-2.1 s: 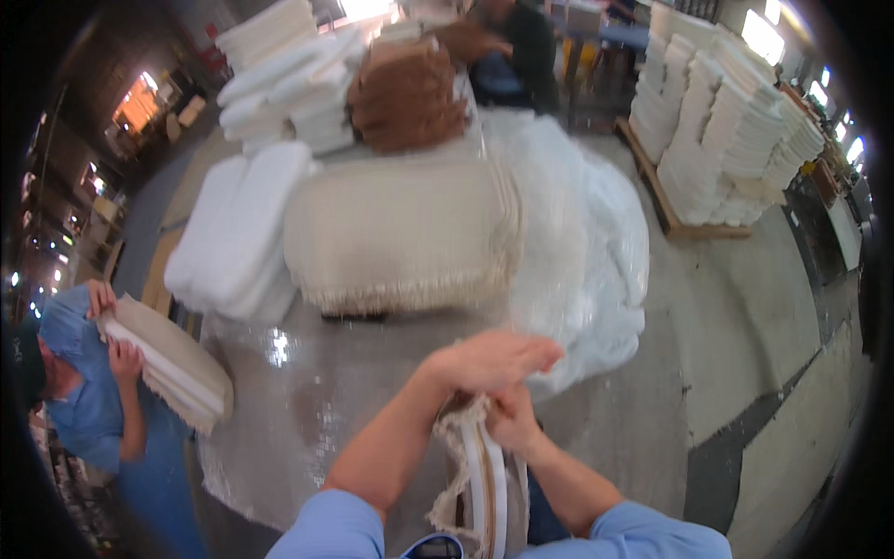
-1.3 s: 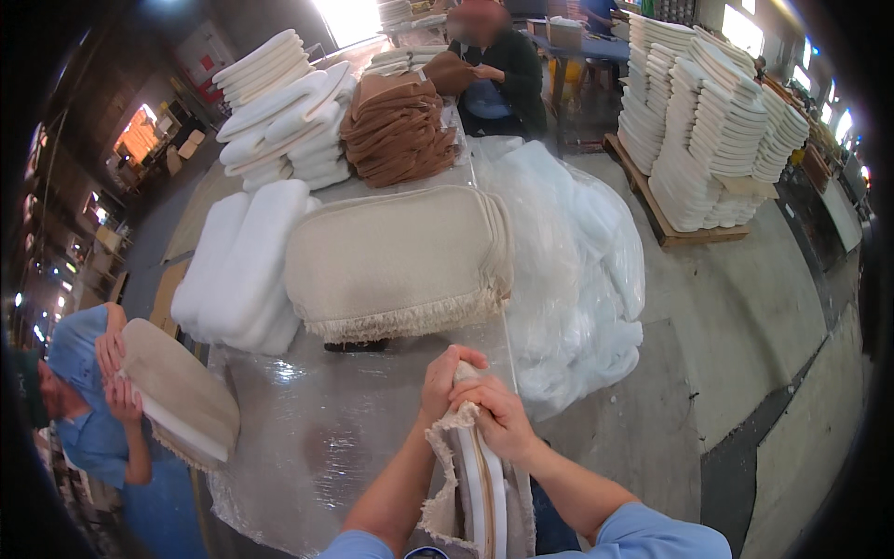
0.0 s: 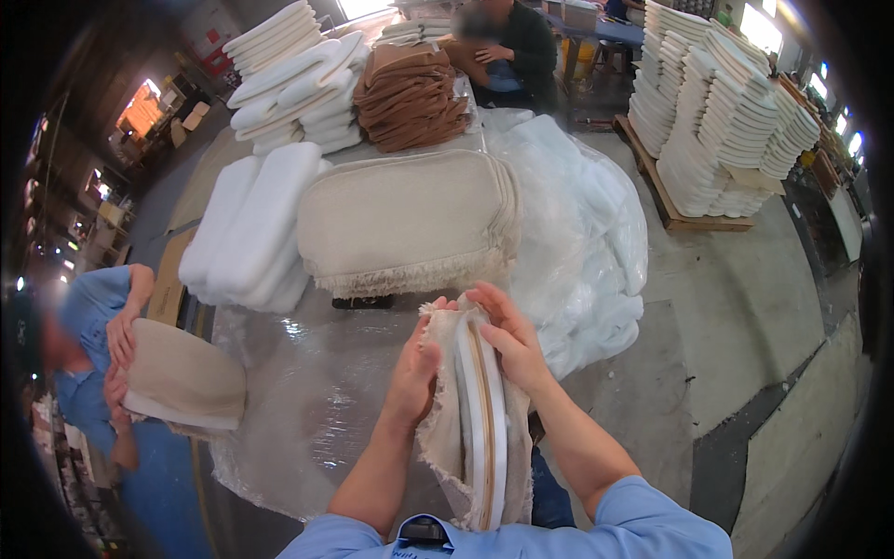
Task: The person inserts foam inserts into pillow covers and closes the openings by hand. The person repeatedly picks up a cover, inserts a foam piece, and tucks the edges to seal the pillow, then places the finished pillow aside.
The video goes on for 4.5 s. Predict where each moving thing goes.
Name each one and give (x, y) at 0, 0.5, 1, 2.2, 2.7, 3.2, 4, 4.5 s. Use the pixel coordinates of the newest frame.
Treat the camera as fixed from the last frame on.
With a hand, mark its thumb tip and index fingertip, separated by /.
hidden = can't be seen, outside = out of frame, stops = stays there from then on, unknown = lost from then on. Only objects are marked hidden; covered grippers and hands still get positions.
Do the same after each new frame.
left hand: (429, 336)/(444, 302) (454, 323)/(454, 311) (452, 321)/(449, 320) (469, 284)/(494, 300) (455, 306)/(482, 314) (433, 269)/(460, 258) (465, 341)/(455, 313) (467, 318)/(466, 308)
right hand: (483, 330)/(478, 282) (470, 313)/(465, 303) (467, 322)/(455, 312) (474, 343)/(468, 352) (471, 348)/(464, 354) (463, 237)/(438, 248) (487, 330)/(474, 294) (473, 316)/(462, 308)

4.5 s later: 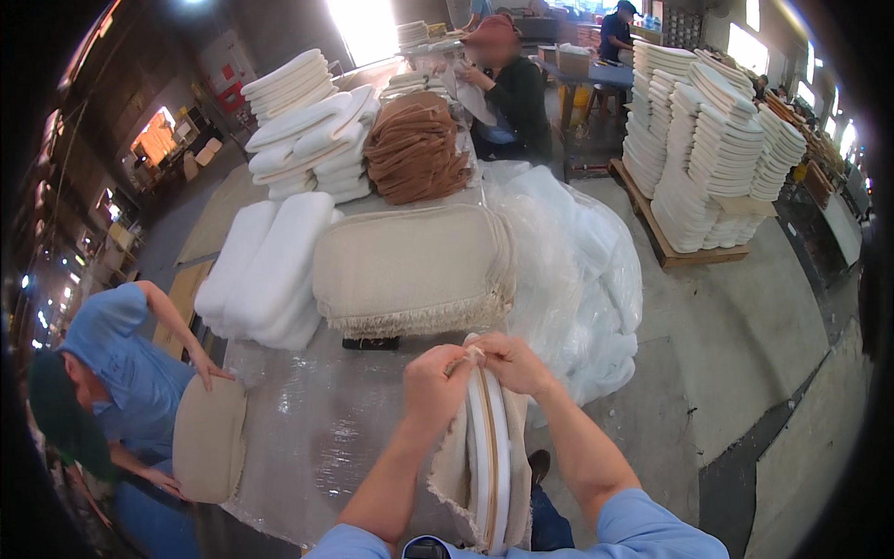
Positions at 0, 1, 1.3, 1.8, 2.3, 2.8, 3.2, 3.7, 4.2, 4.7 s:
beige pillow cover with foam insert: (485, 444) (472, 460) (474, 470) (464, 454) (475, 454) (478, 461) (493, 455) (493, 452) (507, 454) (509, 456)
left hand: (467, 353)/(465, 344) (527, 369)/(528, 351) (527, 381)/(527, 362) (432, 334)/(464, 332) (448, 358)/(473, 347) (453, 363)/(467, 347) (490, 407)/(476, 381) (470, 371)/(487, 368) (479, 376)/(499, 369) (487, 389)/(497, 371)
right hand: (472, 353)/(462, 346) (461, 384)/(451, 378) (464, 391)/(454, 385) (483, 335)/(466, 344) (464, 318)/(443, 317) (461, 337)/(445, 330) (496, 382)/(503, 350) (497, 364)/(506, 332) (506, 344)/(502, 329) (508, 351)/(497, 332)

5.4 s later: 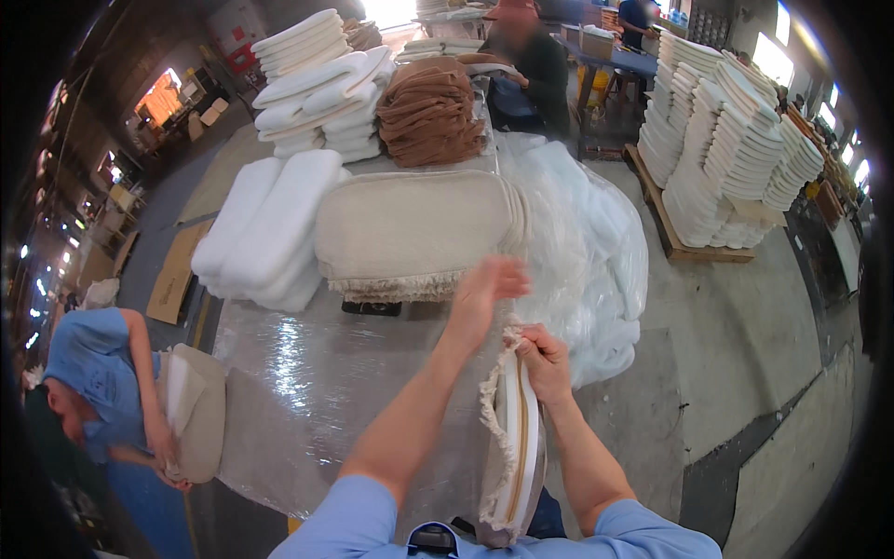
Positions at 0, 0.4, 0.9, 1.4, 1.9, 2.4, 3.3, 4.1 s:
beige pillow cover with foam insert: (511, 436) (506, 442) (533, 427) (560, 446) (464, 443) (448, 448) (470, 514) (461, 498)
left hand: (488, 255)/(520, 262) (589, 339)/(578, 339) (479, 377)/(486, 377) (501, 457)/(498, 433) (409, 459)/(395, 429) (338, 458)/(353, 453) (421, 494)/(415, 483) (435, 478)/(421, 467)
right hand: (517, 338)/(508, 338) (522, 357)/(517, 360) (568, 343)/(560, 338) (609, 429)/(614, 412) (581, 434)/(602, 415) (528, 365)/(526, 369) (532, 468)/(542, 459) (502, 440)/(497, 440)

